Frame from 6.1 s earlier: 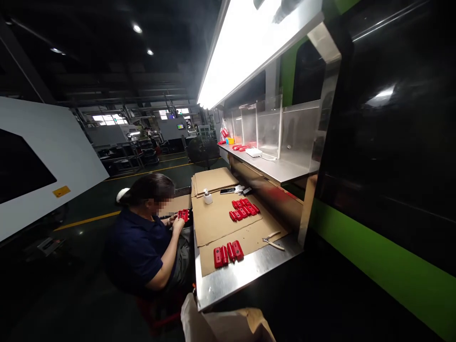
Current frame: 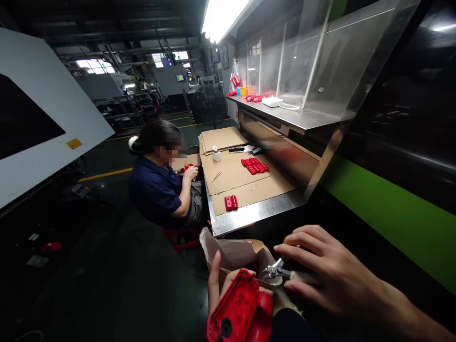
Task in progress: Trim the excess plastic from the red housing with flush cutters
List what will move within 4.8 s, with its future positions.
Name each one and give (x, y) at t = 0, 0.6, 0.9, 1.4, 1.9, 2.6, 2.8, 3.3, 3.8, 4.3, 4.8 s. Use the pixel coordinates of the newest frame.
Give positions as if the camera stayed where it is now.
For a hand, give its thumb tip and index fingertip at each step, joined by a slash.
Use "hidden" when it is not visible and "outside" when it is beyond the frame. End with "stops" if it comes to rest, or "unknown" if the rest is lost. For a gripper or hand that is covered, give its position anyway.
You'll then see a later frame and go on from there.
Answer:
red plastic housing: hidden (247, 320) (251, 322) (248, 324) (249, 321) (253, 314) (254, 315) (258, 314) (262, 317) (274, 325) (240, 313)
flush cutters with cream handles: (286, 273) (279, 277) (280, 280) (273, 284) (275, 283) (277, 282) (278, 282) (281, 283) (299, 307) (330, 294) (376, 247)
right hand: (287, 278)/(276, 252) (284, 285)/(272, 255) (284, 289)/(271, 258) (278, 293)/(268, 262) (275, 290)/(274, 267) (277, 280)/(277, 269) (278, 280)/(279, 269) (283, 280)/(285, 268) (292, 295)/(285, 298) (303, 301)/(310, 303) (380, 252)/(369, 245)

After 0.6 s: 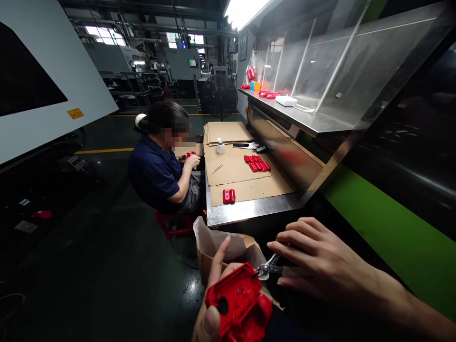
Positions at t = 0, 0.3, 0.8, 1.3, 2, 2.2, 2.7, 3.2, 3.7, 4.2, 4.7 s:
red plastic housing: (240, 304) (242, 307) (240, 308) (241, 306) (245, 300) (245, 301) (249, 301) (254, 303) (266, 312) (233, 297) (236, 298)
flush cutters with cream handles: (275, 269) (275, 273) (268, 275) (269, 274) (271, 274) (272, 274) (274, 275) (291, 299) (323, 290) (367, 256) (357, 251)
left hand: (211, 305)/(226, 241) (228, 298)/(227, 243) (217, 295)/(233, 242) (223, 292)/(237, 244) (232, 279)/(233, 242) (230, 274)/(236, 242) (238, 274)/(237, 243) (235, 276)/(251, 246) (246, 309)/(268, 257) (207, 270)/(245, 261) (203, 271)/(248, 260)
right hand: (278, 277)/(270, 247) (277, 281)/(268, 251) (272, 284)/(265, 254) (269, 281)/(270, 259) (271, 272)/(272, 262) (272, 272)/(274, 262) (276, 273)/(280, 263) (286, 287)/(278, 290) (295, 294)/(301, 297) (370, 261)/(360, 253) (356, 256)/(343, 244)

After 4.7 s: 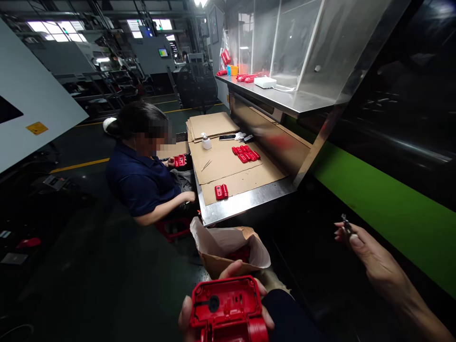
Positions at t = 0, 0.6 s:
flush cutters with cream handles: (348, 229) (244, 283)
left hand: (188, 289)/(238, 264) (214, 273)/(236, 245)
right hand: (348, 235)/(334, 224) (245, 300)/(237, 268)

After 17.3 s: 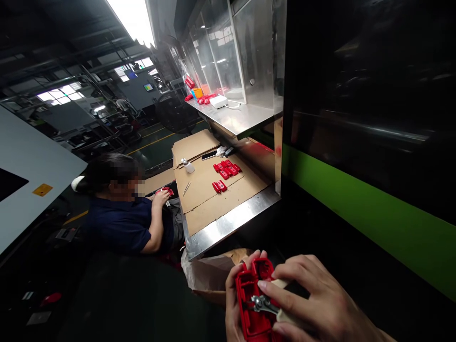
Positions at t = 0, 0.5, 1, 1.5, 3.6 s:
flush cutters with cream handles: (269, 304) (266, 304) (264, 299) (280, 278) (217, 339)
right hand: (278, 322)/(264, 286) (280, 335)/(259, 295) (277, 315)/(258, 290) (292, 293)/(274, 269) outside

